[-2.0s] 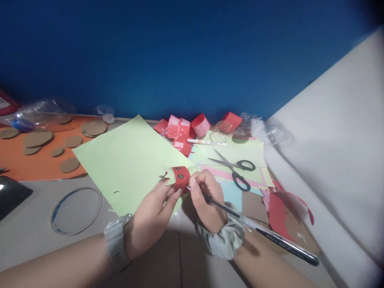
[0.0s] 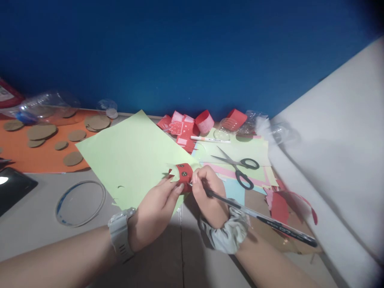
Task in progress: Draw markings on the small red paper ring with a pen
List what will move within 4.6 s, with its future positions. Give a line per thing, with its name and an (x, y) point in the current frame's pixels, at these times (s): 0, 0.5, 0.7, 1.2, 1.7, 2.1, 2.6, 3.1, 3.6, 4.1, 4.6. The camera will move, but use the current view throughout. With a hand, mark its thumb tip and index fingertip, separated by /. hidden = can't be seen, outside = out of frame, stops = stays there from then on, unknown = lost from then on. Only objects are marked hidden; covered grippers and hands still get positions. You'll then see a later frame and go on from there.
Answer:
black gel pen: (252, 213) (253, 212) (254, 211) (253, 212) (253, 214) (253, 215) (256, 233) (251, 214) (249, 208) stops
left hand: (182, 183)/(187, 194) (182, 183)/(187, 194) (181, 184)/(186, 195) (182, 184)/(186, 195) (182, 183)/(184, 195) (181, 183)/(184, 194) (180, 179)/(184, 191) (181, 182)/(189, 183) (181, 183)/(189, 185) (181, 183)/(187, 192) (181, 183)/(186, 192)
right hand: (193, 176)/(197, 186) (191, 177)/(198, 188) (191, 177)/(197, 188) (191, 177)/(197, 188) (190, 178)/(197, 189) (190, 178)/(197, 189) (196, 186)/(200, 197) (192, 177)/(196, 187) stops

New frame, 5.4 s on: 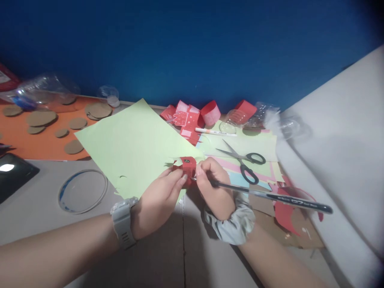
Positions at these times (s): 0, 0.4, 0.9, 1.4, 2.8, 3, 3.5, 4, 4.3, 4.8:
black gel pen: (260, 194) (261, 194) (261, 200) (261, 201) (262, 202) (265, 228) (251, 226) (255, 197) (255, 197) (256, 195)
left hand: (185, 175)/(190, 184) (185, 175)/(189, 185) (185, 174)/(187, 188) (185, 175)/(186, 189) (184, 171)/(188, 182) (182, 168)/(190, 179) (184, 170)/(187, 183) (185, 173)/(189, 185) stops
right hand: (196, 167)/(202, 180) (195, 169)/(202, 180) (195, 169)/(202, 180) (194, 171)/(202, 181) (197, 172)/(203, 184) (201, 178)/(201, 190) (193, 181)/(199, 186) (196, 166)/(202, 178) stops

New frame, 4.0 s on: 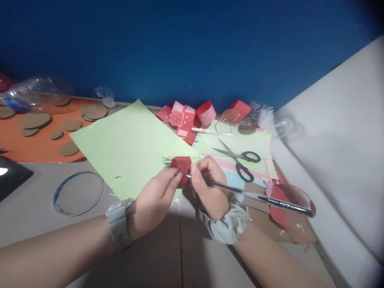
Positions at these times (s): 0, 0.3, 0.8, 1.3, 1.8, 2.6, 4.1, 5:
black gel pen: (248, 194) (248, 195) (250, 192) (249, 191) (250, 191) (251, 196) (259, 210) (253, 195)
left hand: (181, 173)/(185, 185) (181, 174)/(185, 184) (180, 174)/(184, 186) (181, 174)/(185, 186) (181, 175)/(184, 187) (181, 173)/(183, 186) (184, 172)/(192, 176) (183, 174)/(187, 184)
right hand: (191, 165)/(198, 177) (192, 164)/(200, 177) (191, 166)/(199, 177) (191, 167)/(198, 178) (190, 168)/(198, 179) (188, 171)/(197, 182) (203, 169)/(207, 181) (194, 167)/(201, 179)

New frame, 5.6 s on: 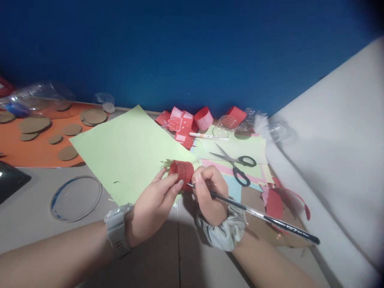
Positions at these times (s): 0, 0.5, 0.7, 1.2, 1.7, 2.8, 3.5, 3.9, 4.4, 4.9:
black gel pen: (251, 211) (250, 207) (247, 202) (246, 200) (246, 197) (247, 203) (260, 236) (249, 207) (247, 202) (249, 200)
right hand: (196, 176)/(200, 187) (194, 173)/(198, 185) (192, 171)/(196, 184) (191, 170)/(197, 183) (190, 172)/(196, 184) (190, 173)/(196, 184) (201, 187)/(203, 196) (195, 172)/(198, 183) stops

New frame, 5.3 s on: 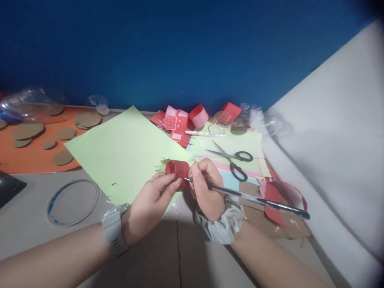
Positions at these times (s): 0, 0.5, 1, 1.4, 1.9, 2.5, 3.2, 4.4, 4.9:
black gel pen: (245, 197) (250, 207) (250, 208) (246, 202) (251, 210) (243, 192) (244, 189) (243, 187) (242, 186)

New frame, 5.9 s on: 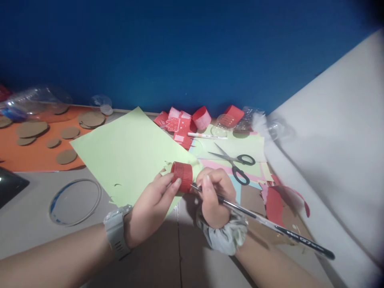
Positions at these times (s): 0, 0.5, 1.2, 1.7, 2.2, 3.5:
black gel pen: (259, 219) (249, 203) (250, 199) (249, 200) (250, 203) (250, 207)
left hand: (181, 179)/(189, 186) (180, 180)/(184, 190) stops
right hand: (204, 178)/(204, 190) (192, 171)/(196, 183) (193, 168)/(197, 183) (193, 170)/(197, 183) (192, 171)/(196, 184) (189, 174)/(194, 186)

